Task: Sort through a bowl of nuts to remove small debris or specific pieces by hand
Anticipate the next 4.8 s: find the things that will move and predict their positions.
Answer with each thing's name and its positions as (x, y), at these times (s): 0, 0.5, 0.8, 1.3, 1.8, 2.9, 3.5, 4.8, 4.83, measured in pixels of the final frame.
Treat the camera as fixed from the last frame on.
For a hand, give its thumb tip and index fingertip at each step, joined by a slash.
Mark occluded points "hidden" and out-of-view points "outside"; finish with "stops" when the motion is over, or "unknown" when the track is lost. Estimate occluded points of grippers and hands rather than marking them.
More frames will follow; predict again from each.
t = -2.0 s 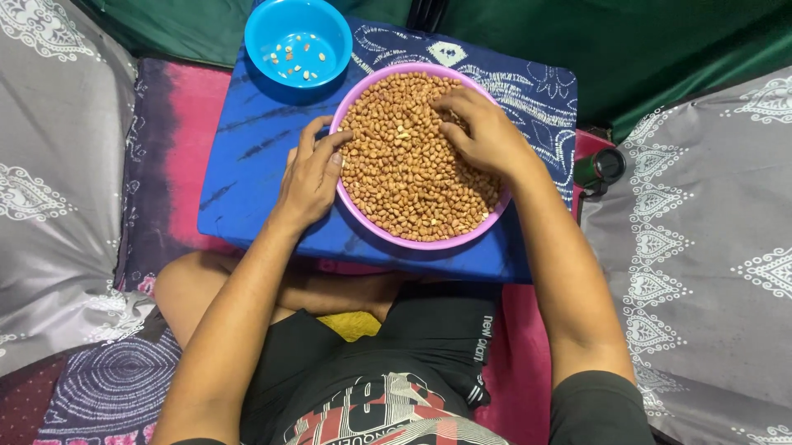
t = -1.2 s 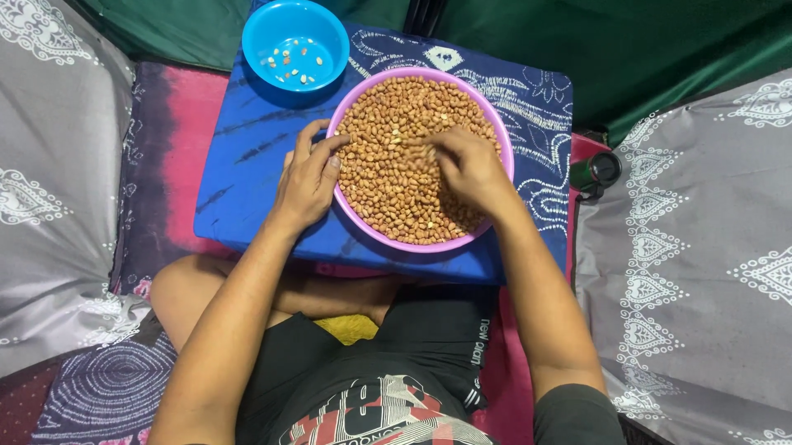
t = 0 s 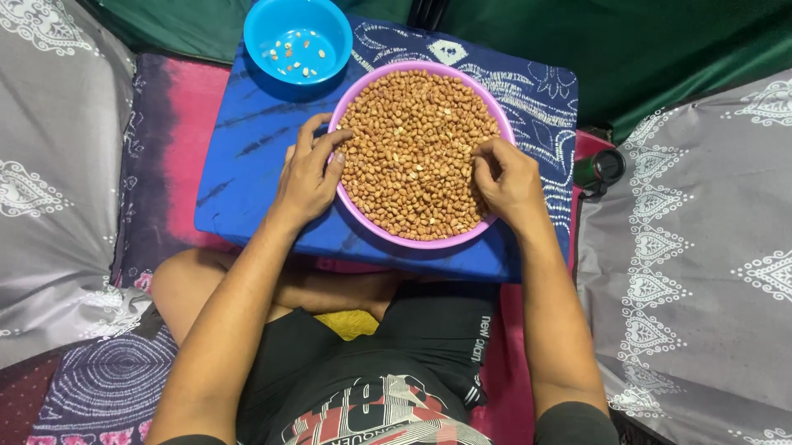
left hand: (342, 156)/(351, 134) (362, 150)/(369, 131) (432, 116)/(438, 100) (441, 104)/(439, 109) (402, 118)/(404, 118) (396, 116)/(395, 85) (460, 202)/(466, 160) (423, 127)/(422, 123) (419, 129)/(419, 124)
right hand: (477, 163)/(473, 157) (470, 159)/(464, 139) (495, 157)/(487, 142) (494, 159)/(488, 145) (492, 159)/(485, 146) (482, 161)/(478, 150) (487, 157)/(478, 144) (480, 161)/(474, 150) (480, 161)/(474, 150)

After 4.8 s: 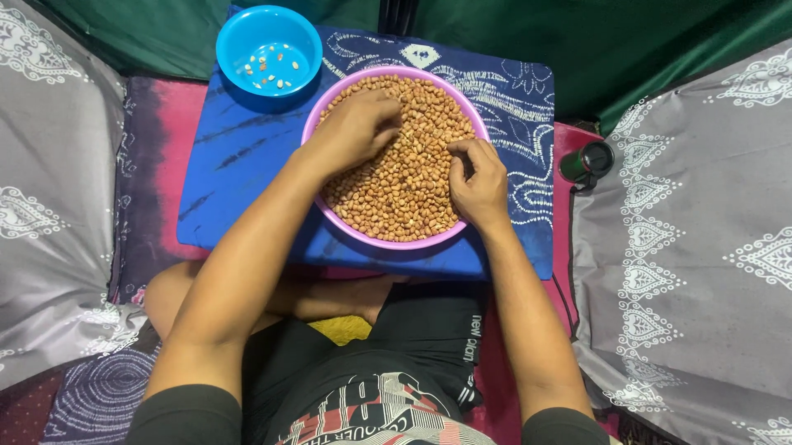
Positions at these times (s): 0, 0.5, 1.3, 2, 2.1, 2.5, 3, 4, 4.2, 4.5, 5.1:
left hand: (393, 133)/(392, 128) (360, 162)/(360, 152) (291, 158)/(298, 131) (286, 158)/(292, 133) (285, 174)/(287, 158) (299, 202)/(293, 200) (379, 149)/(379, 134) (407, 154)/(420, 142) (397, 151)/(398, 141) (359, 146)/(374, 137) (291, 142)/(299, 129)
right hand: (455, 160)/(447, 150) (455, 160)/(447, 152) (338, 146)/(341, 123) (416, 156)/(412, 130) (431, 157)/(430, 134) (442, 170)/(443, 147) (442, 168)/(442, 145) (460, 159)/(448, 142) (456, 161)/(443, 149) (456, 158)/(444, 149) (405, 117)/(403, 106)

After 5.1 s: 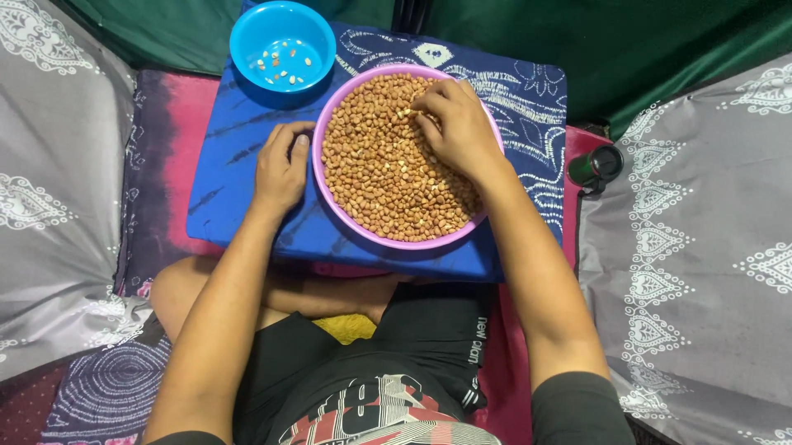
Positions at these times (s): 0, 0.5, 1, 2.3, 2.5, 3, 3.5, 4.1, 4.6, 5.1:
right hand: (418, 119)/(416, 108) (399, 109)/(403, 111) (434, 130)/(434, 120) (401, 136)/(386, 122) (402, 178)/(402, 166) (407, 176)/(404, 164) (415, 169)/(417, 161) (412, 174)/(407, 166) (403, 240)/(405, 165) (424, 147)/(402, 119)

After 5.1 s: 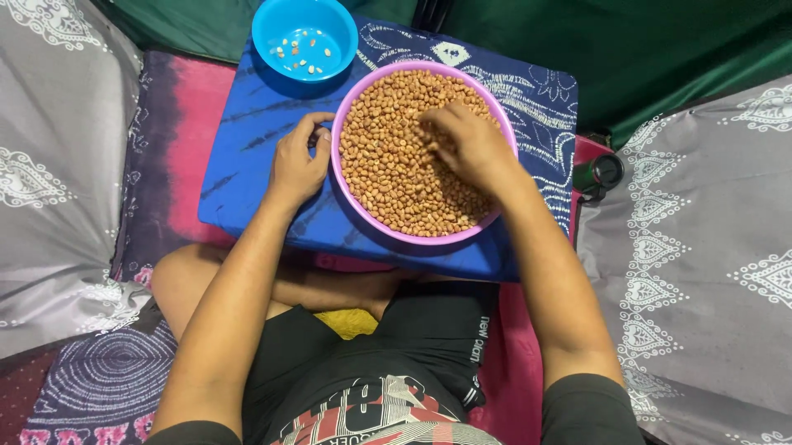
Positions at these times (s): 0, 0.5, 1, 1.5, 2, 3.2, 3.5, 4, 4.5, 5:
left hand: (327, 139)/(335, 121) (327, 140)/(335, 121) (327, 141)/(335, 121) (328, 142)/(336, 122) (328, 141)/(336, 123) (335, 135)/(350, 123) (431, 118)/(429, 111) (430, 116)/(426, 117) (395, 146)/(395, 145) (432, 141)/(431, 114)
right hand: (441, 146)/(423, 118) (448, 206)/(454, 137) (452, 178)/(431, 135) (427, 136)/(419, 128) (478, 134)/(464, 115) (470, 178)/(472, 180) (474, 184)/(471, 180) (474, 176)/(471, 158) (460, 182)/(460, 173) (463, 171)/(455, 167)

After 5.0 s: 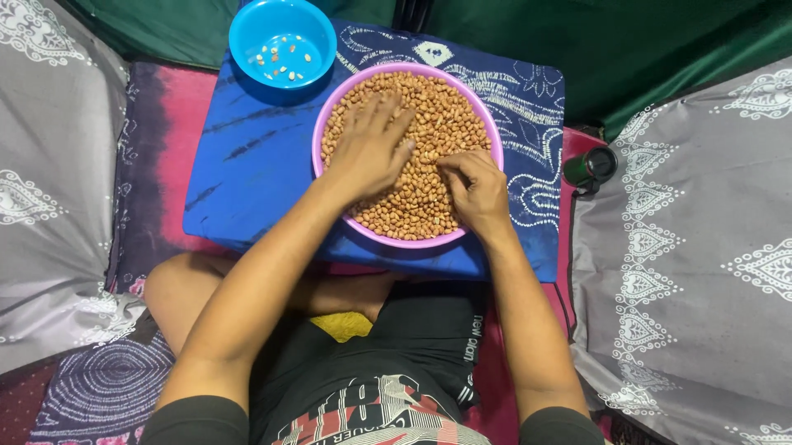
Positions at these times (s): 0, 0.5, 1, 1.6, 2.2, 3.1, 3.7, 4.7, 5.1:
left hand: (413, 140)/(412, 112) (435, 179)/(441, 150) (427, 162)/(420, 131) (425, 151)/(425, 126) (373, 131)/(377, 121) (424, 170)/(434, 139) (418, 146)/(421, 114) (443, 179)/(446, 145) (445, 171)/(443, 161)
right hand: (447, 169)/(438, 165) (450, 165)/(445, 160) (452, 165)/(449, 162) (455, 163)/(454, 161) (452, 168)/(448, 167) (453, 170)/(453, 163) (450, 168)/(451, 157) (471, 159)/(462, 147) (451, 167)/(450, 163)

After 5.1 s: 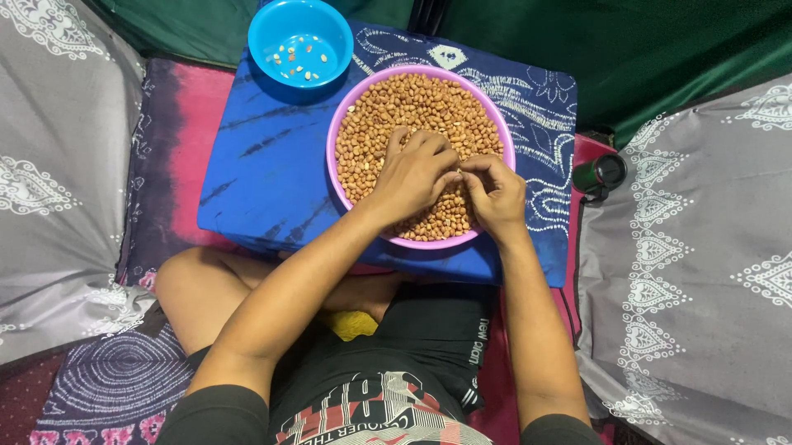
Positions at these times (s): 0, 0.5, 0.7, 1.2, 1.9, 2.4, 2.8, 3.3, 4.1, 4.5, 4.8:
heap of shelled peanuts: (420, 157) (422, 156) (418, 158) (421, 166) (422, 167) (421, 172) (427, 173) (428, 171) (426, 168) (421, 166) (417, 166)
left hand: (456, 176)/(454, 167) (453, 179)/(448, 175) (446, 175)/(439, 172) (359, 173)/(357, 157) (351, 187)/(357, 165) (350, 186)/(356, 167) (353, 187)/(360, 169) (356, 187)/(363, 167) (354, 184)/(362, 166) (408, 214)/(417, 156) (403, 158)/(421, 128)
right hand: (462, 173)/(461, 169) (460, 181)/(458, 178) (461, 172)/(456, 169) (418, 106)/(417, 98) (440, 192)/(437, 154) (451, 193)/(433, 151) (390, 109)/(392, 97) (405, 120)/(408, 113) (468, 176)/(460, 159) (431, 216)/(433, 149) (447, 173)/(432, 130)

